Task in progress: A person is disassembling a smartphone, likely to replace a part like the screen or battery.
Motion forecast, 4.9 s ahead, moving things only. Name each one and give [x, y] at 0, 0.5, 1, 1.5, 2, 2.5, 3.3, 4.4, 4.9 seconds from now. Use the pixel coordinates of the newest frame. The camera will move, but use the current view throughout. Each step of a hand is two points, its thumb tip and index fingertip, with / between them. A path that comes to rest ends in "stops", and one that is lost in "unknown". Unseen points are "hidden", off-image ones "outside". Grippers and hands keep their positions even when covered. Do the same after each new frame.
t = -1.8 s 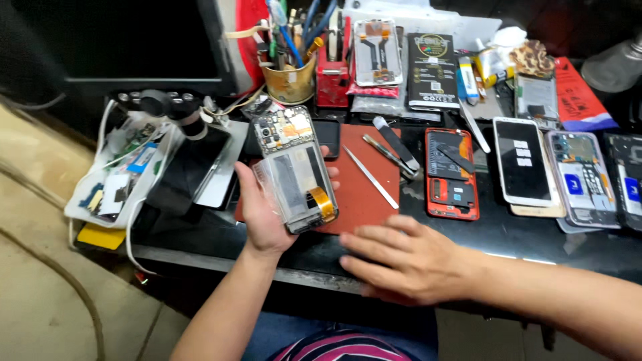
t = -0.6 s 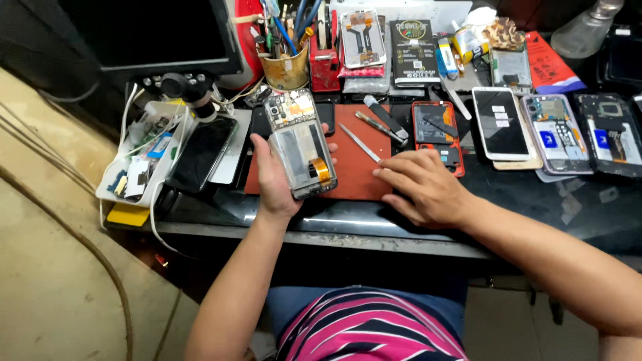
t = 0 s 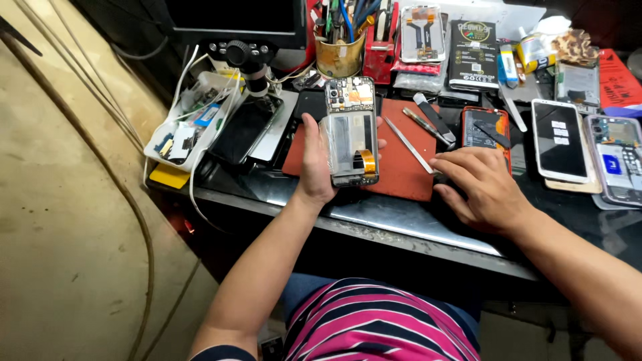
opened smartphone with orange flex cable: [352, 132] [350, 123] [352, 124] [344, 125] [344, 123] [372, 110] [339, 108] [308, 161] [320, 150]
black phone back cover: [315, 107] [315, 107] [315, 107] [315, 107] [315, 107] [315, 107] [315, 107] [463, 51] [580, 93]
left hand: [303, 114]/[363, 111] [303, 112]/[358, 100] [301, 113]/[355, 97] [295, 111]/[356, 97] [291, 111]/[357, 95] [338, 98]/[385, 83] [343, 126]/[329, 88] [313, 132]/[331, 124] [342, 177]/[327, 123]
right hand: [434, 187]/[432, 164] [438, 185]/[437, 167] [440, 183]/[437, 171] [435, 186]/[430, 172] [441, 180]/[438, 167] [422, 169]/[419, 151] [457, 122]/[452, 116] [479, 93]/[479, 40] [572, 119]/[613, 91]

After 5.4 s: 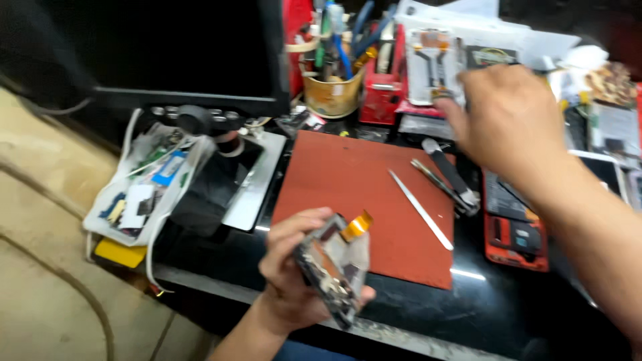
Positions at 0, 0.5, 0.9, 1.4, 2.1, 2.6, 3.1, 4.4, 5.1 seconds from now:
opened smartphone with orange flex cable: [329, 269] [313, 267] [327, 271] [381, 204] [376, 204] [379, 203] [379, 205] [389, 174] [387, 186]
black phone back cover: [571, 133] [515, 104] stops
small thin pry blade: hidden hidden [317, 130] [440, 190] [435, 201] [435, 198] [432, 196] [444, 168] [436, 176]
left hand: [367, 295]/[298, 238] [348, 302]/[278, 240] [355, 299]/[291, 232] [392, 224]/[348, 176] [390, 223]/[344, 182] [402, 223]/[344, 179] [408, 222]/[345, 179] [411, 192]/[354, 150] [410, 198]/[353, 159]
right hand: [439, 108]/[470, 97] [302, 120]/[290, 114] [321, 126]/[324, 135] [456, 197]/[453, 185] [440, 206]/[441, 207] [441, 196]/[435, 197] [439, 197]/[428, 201] [449, 174]/[442, 167] [450, 183]/[435, 176]

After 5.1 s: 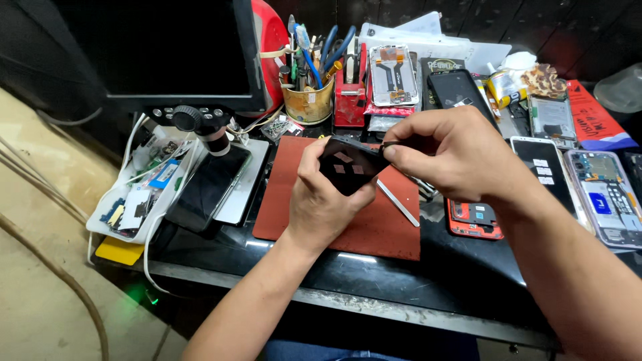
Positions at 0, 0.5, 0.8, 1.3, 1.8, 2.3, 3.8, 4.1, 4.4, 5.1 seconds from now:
opened smartphone with orange flex cable: [351, 166] [354, 141] [356, 135] [356, 138] [360, 146] [361, 141] [357, 141] [355, 142] [353, 145] [347, 150]
small thin pry blade: [384, 148] [387, 124] [387, 118] [388, 122] [391, 134] [389, 136] [375, 131] [370, 133] [375, 135] [370, 135]
left hand: [373, 177]/[320, 144] [372, 157]/[325, 117] [374, 152]/[329, 110] [371, 149]/[332, 114] [372, 154]/[343, 118] [383, 151]/[376, 139] [365, 137]/[360, 129] [363, 137]/[357, 129] [364, 140]/[358, 132] [360, 144]/[351, 137]
right hand: [396, 153]/[384, 149] [392, 126]/[388, 125] [393, 120]/[389, 121] [393, 127]/[390, 126] [394, 136]/[391, 138] [388, 141]/[386, 143] [384, 134]/[380, 133] [380, 135]/[375, 133] [379, 140]/[374, 137] [371, 142]/[366, 141]

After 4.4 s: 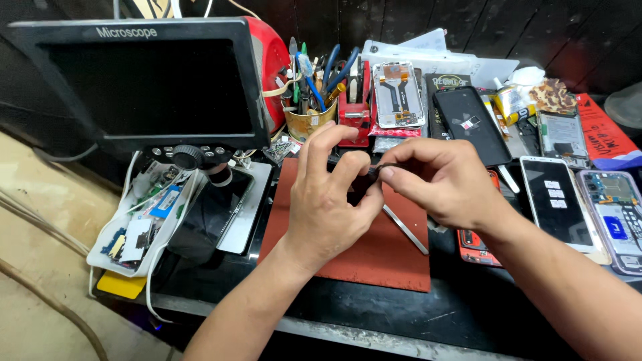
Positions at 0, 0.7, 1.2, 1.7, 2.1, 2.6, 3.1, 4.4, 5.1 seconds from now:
opened smartphone with orange flex cable: [359, 183] [353, 188] [342, 178] [344, 179] [345, 184] [345, 187] [341, 191] [332, 189] [331, 189]
small thin pry blade: [381, 168] [376, 170] [372, 165] [370, 164] [363, 166] [360, 172] [361, 169] [348, 172] [351, 176]
left hand: [370, 176]/[364, 171] [366, 181]/[357, 177] [365, 176]/[359, 172] [364, 177]/[358, 173] [356, 178]/[349, 174] [355, 179]/[349, 174] [353, 179]/[347, 174] [344, 180]/[335, 177] [337, 193]/[336, 175]
right hand: [385, 174]/[380, 170] [377, 177]/[371, 176] [373, 172]/[369, 172] [369, 170]/[365, 173] [367, 173]/[364, 169] [368, 177]/[365, 173] [362, 175]/[356, 174] [355, 178]/[350, 174] [358, 180]/[359, 176]

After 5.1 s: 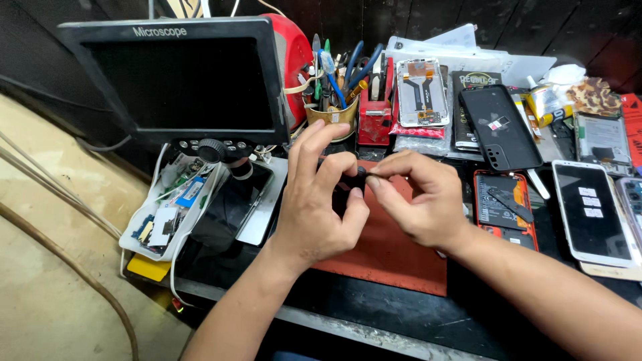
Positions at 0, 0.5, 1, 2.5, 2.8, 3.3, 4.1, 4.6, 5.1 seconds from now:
opened smartphone with orange flex cable: [347, 187] [348, 187] [348, 185] [353, 190] [348, 198] [352, 203] [356, 203] [359, 202] [361, 198]
small thin pry blade: [368, 174] [368, 181] [367, 184] [366, 202] [388, 191] [377, 198] [374, 199] [385, 194] [390, 187]
left hand: [353, 191]/[352, 173] [343, 190]/[350, 180] [339, 189]/[348, 177] [337, 185]/[348, 177] [369, 192]/[353, 183] [371, 193]/[361, 193] [370, 187]/[365, 189] [378, 187]/[369, 189] [380, 187]/[367, 184]
right hand: [375, 179]/[376, 175] [371, 186]/[375, 185] [372, 190]/[375, 189] [372, 206]/[376, 210] [392, 191]/[395, 188] [385, 201]/[385, 200] [385, 206]/[381, 195] [393, 194]/[390, 192] [393, 194]/[396, 190]

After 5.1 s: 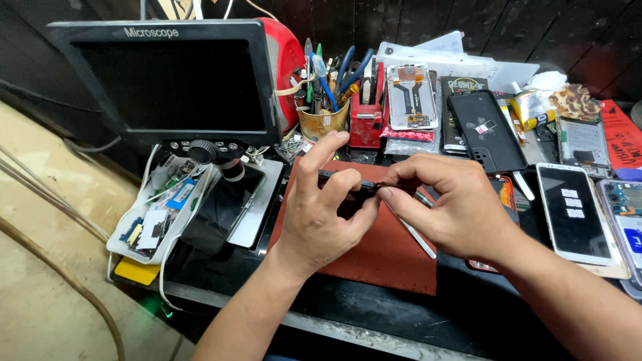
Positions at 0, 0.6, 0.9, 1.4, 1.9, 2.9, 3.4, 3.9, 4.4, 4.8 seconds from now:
small thin pry blade: [381, 187] [378, 199] [374, 200] [371, 202] [377, 199] [373, 206] [368, 208] [371, 201] stops
left hand: [371, 187]/[358, 184] [376, 194]/[361, 192] [382, 196]/[362, 195] [374, 196]/[362, 196] [372, 195]/[363, 194] [381, 198]/[361, 200] [366, 199]/[359, 201] [370, 200]/[358, 198] stops
right hand: [384, 194]/[387, 190] [392, 202]/[386, 197] [389, 206]/[381, 200] [386, 211]/[378, 200] [390, 196]/[381, 198] [383, 214]/[382, 207] [384, 218]/[375, 207] [388, 202]/[374, 202] [385, 199]/[383, 200] [387, 199]/[376, 197]

